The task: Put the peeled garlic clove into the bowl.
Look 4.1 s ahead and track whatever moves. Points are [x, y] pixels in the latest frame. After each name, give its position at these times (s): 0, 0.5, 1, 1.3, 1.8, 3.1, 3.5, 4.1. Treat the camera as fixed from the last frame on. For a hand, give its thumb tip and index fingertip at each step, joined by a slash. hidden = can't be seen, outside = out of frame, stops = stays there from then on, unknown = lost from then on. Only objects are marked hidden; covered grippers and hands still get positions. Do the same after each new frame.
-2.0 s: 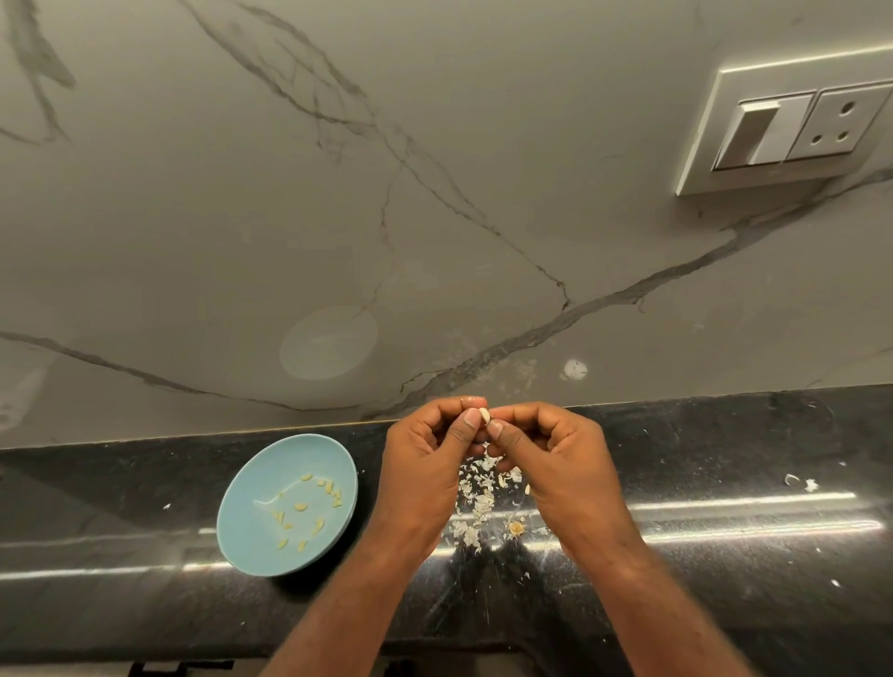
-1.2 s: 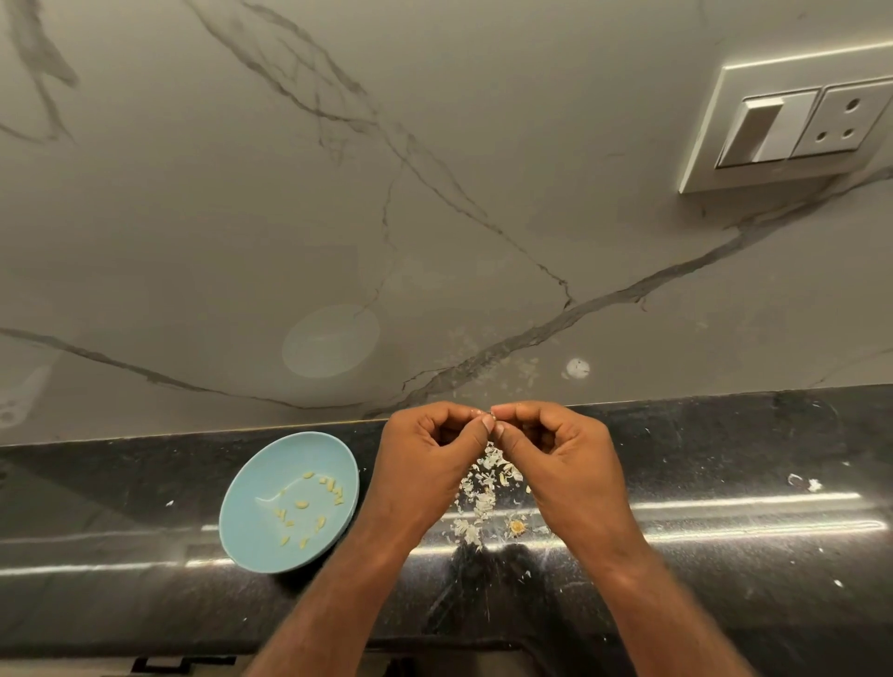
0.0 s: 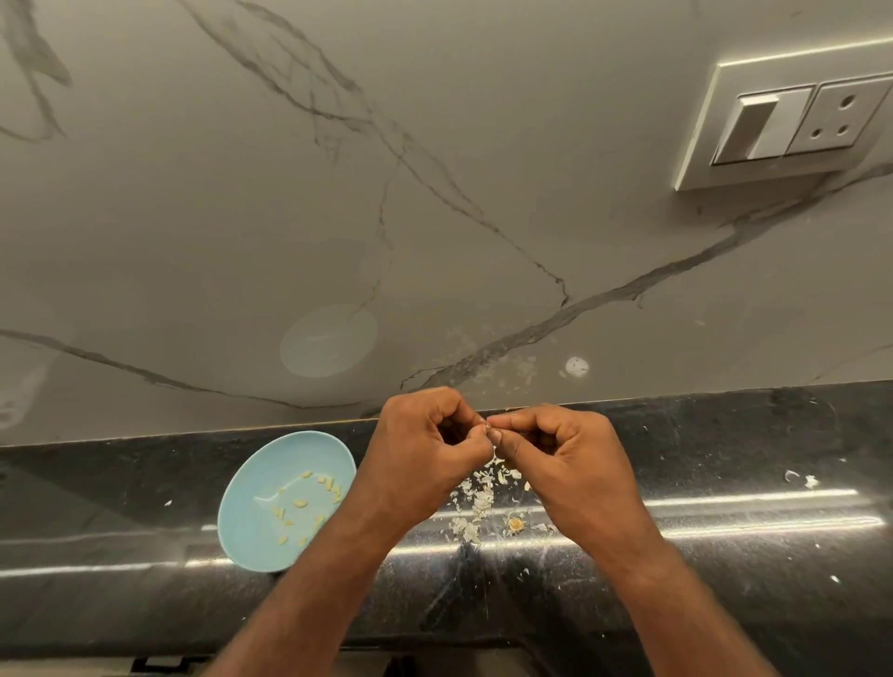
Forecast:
small garlic clove: [488, 427] [492, 415] [514, 404] hidden hidden [403, 450] hidden hidden
left hand: [486, 430]/[480, 440] [495, 414]/[493, 421] [463, 394]/[471, 438] [483, 421]/[478, 384] [500, 423]/[463, 388] [424, 480]/[438, 478] [419, 500]/[427, 516] [508, 487]/[487, 459]
right hand: [487, 437]/[481, 423] [498, 423]/[492, 409] [517, 411]/[503, 393] [502, 413]/[498, 412] [490, 406]/[485, 415] [412, 399]/[387, 417] [372, 409]/[355, 421] [528, 475]/[527, 474]

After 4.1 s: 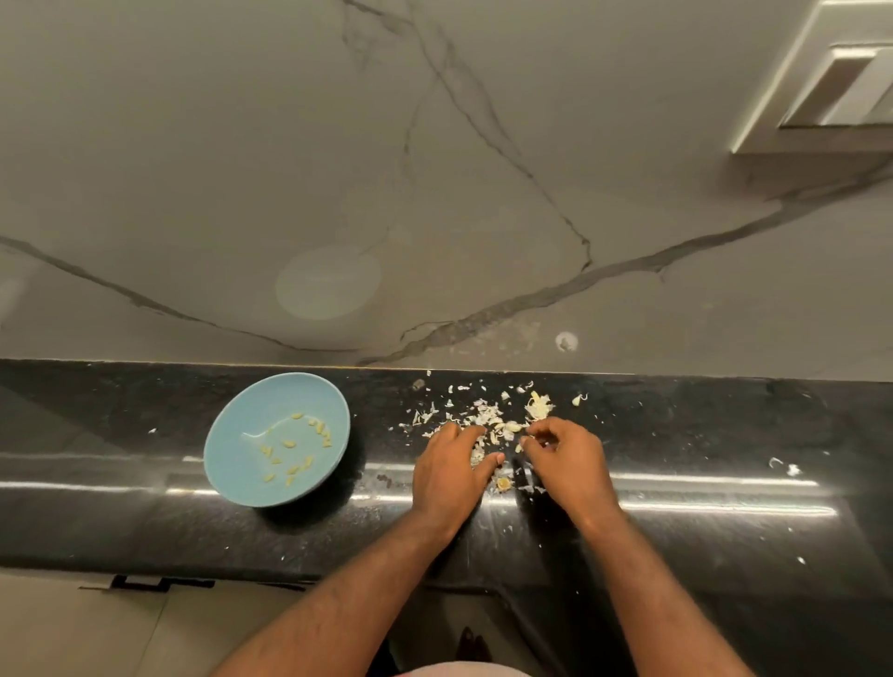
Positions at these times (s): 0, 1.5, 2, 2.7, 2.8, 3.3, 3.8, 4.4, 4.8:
plump garlic clove: hidden hidden [467, 358] [477, 338] [476, 345] [490, 346] stops
left hand: [501, 448]/[483, 418] [482, 369]/[485, 377] [472, 365]/[469, 376] [480, 346]/[481, 351] [473, 348]/[476, 356] [474, 355]/[465, 369] [473, 348]/[460, 363] [482, 349]/[490, 337] [483, 355]/[490, 339]
right hand: [522, 438]/[522, 437] [488, 372]/[482, 365] [476, 364]/[468, 354] [482, 344]/[475, 331] [484, 349]/[469, 339] [495, 356]/[488, 337] [495, 349]/[490, 339] [492, 346]/[488, 345] [490, 346]/[486, 348]

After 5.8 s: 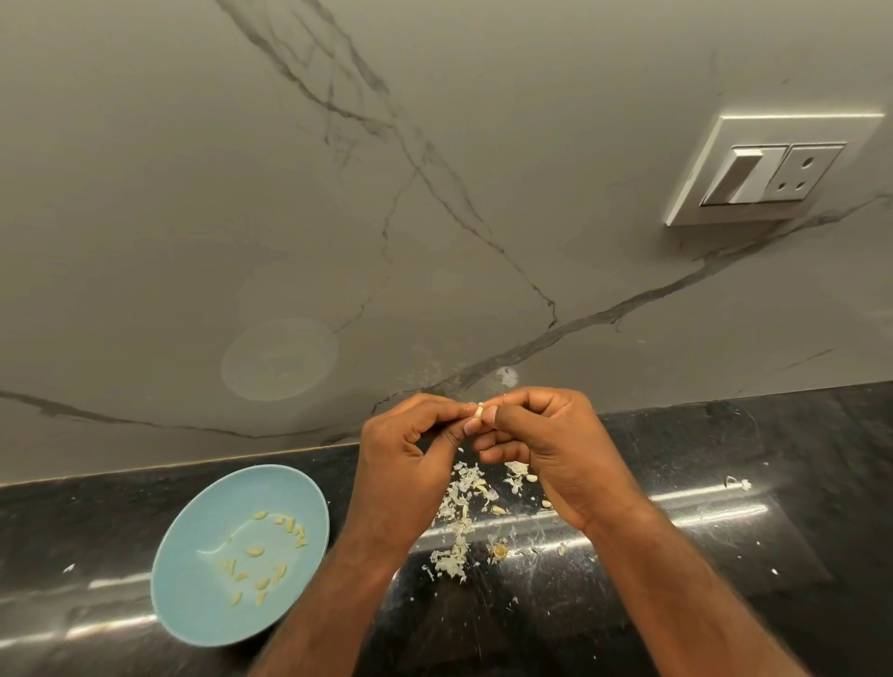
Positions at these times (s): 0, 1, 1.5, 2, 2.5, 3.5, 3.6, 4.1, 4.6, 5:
plump garlic clove: [479, 410] [477, 412] [476, 416] [467, 410] [472, 410] [470, 411] [475, 416] [469, 410] [458, 408] [462, 402]
left hand: [467, 422]/[477, 407] [468, 419]/[472, 395] [472, 422]/[477, 409] [462, 412]/[468, 397] [466, 414]/[473, 393] [475, 413]/[473, 395] [465, 412]/[471, 397] [457, 410]/[464, 393] [448, 406]/[456, 393] [462, 412]/[463, 381]

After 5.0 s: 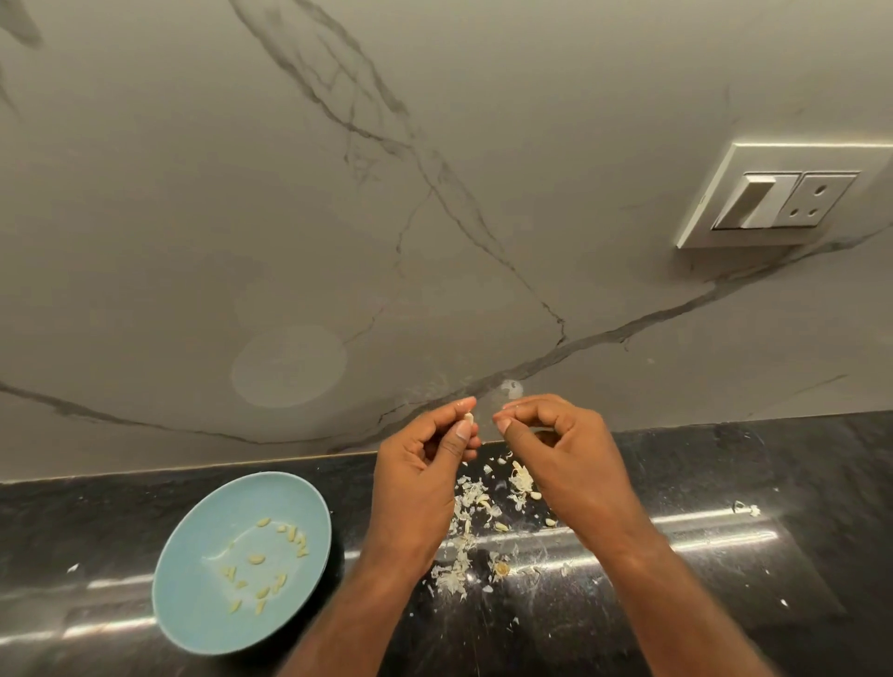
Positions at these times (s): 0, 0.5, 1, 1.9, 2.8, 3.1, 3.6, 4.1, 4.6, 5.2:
plump garlic clove: [469, 417] [475, 421] [475, 430] [485, 426] [473, 411] [476, 415] [482, 430] stops
left hand: [468, 427]/[471, 396] [478, 435]/[476, 420] [479, 438]/[480, 431] [482, 435]/[492, 412] [475, 423]/[479, 405] [479, 432]/[476, 411] [484, 439]/[478, 435] [488, 431]/[495, 433] [488, 432]/[489, 431] [480, 434]/[491, 439]
right hand: [499, 421]/[492, 421] [483, 426]/[477, 425] [478, 432]/[471, 433] [485, 425]/[485, 429] [503, 427]/[506, 440] [505, 432]/[508, 432] [486, 437]/[480, 428] [489, 430]/[483, 422] [492, 434]/[485, 425] [488, 440]/[478, 426]

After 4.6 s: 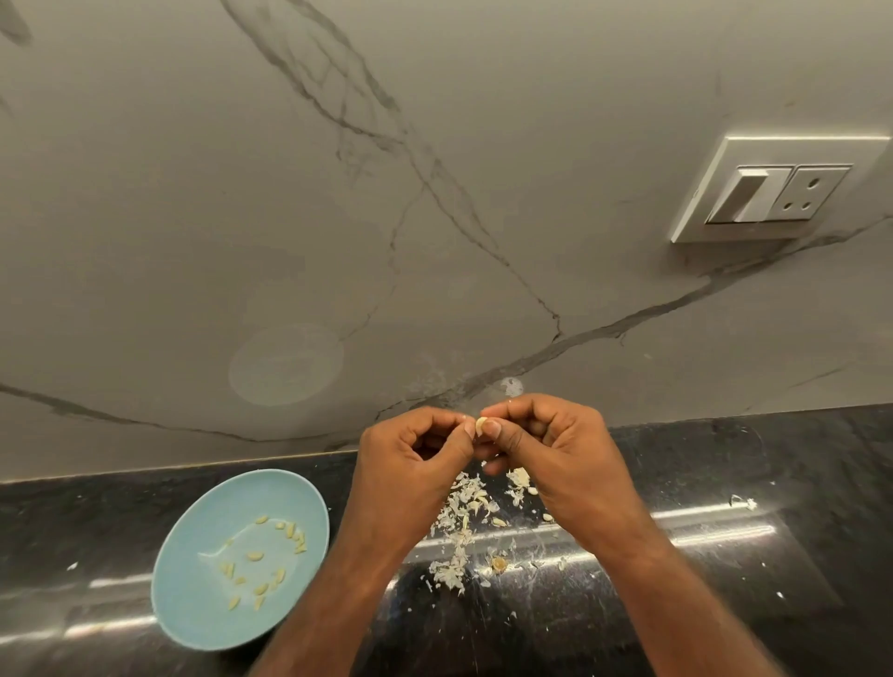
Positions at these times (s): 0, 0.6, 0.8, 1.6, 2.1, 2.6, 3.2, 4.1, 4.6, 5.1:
left hand: [483, 427]/[484, 426] [475, 429]/[486, 434] [476, 429]/[485, 433] [478, 427]/[481, 432] [467, 421]/[464, 434] [459, 412]/[462, 431] [473, 430]/[487, 434] [474, 417]/[487, 422] [473, 424]/[478, 429] [464, 423]/[472, 432]
right hand: [487, 429]/[481, 420] [483, 435]/[473, 421] [484, 435]/[475, 424] [479, 431]/[471, 415] [471, 429]/[461, 411] [492, 425]/[480, 406] [484, 434]/[466, 415] [492, 425]/[486, 412] [481, 435]/[465, 417] [475, 434]/[465, 412]

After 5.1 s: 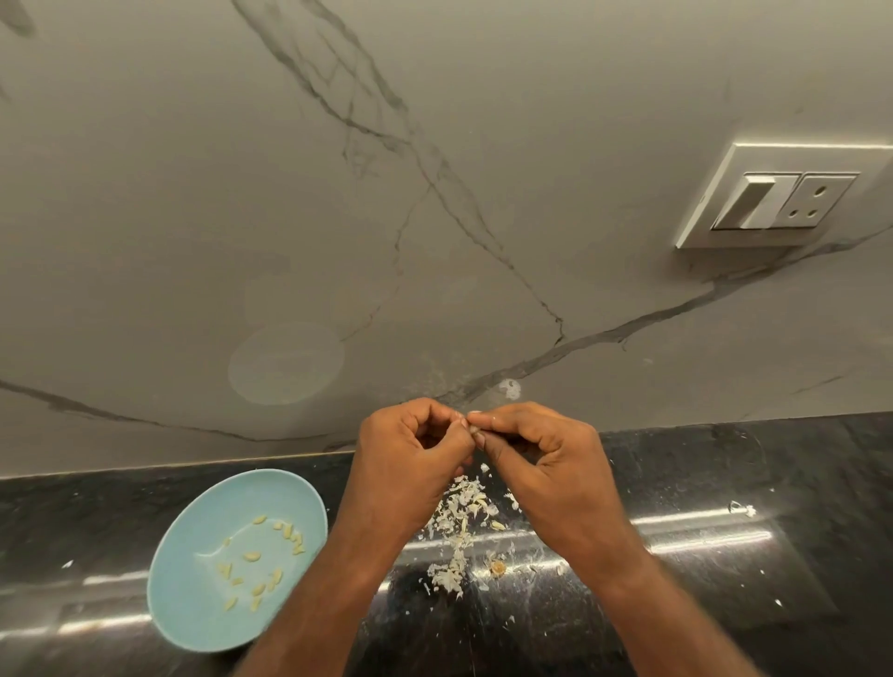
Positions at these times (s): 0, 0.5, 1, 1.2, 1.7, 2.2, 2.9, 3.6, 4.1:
plump garlic clove: [486, 423] [486, 422] hidden hidden hidden hidden [276, 569] stops
left hand: [466, 426]/[474, 435] [443, 427]/[451, 446] [449, 445]/[428, 413] [436, 446]/[415, 415] [408, 507]/[427, 508] [396, 518]/[404, 521] [426, 519]/[417, 528] [457, 523]/[442, 506] [465, 518]/[460, 515]
right hand: [477, 438]/[467, 415] [489, 432]/[489, 419] [457, 444]/[459, 431] [449, 444]/[457, 436] [362, 462]/[360, 453] [299, 450]/[281, 461] [476, 494]/[447, 470] [482, 500]/[481, 487] [489, 511]/[482, 509]

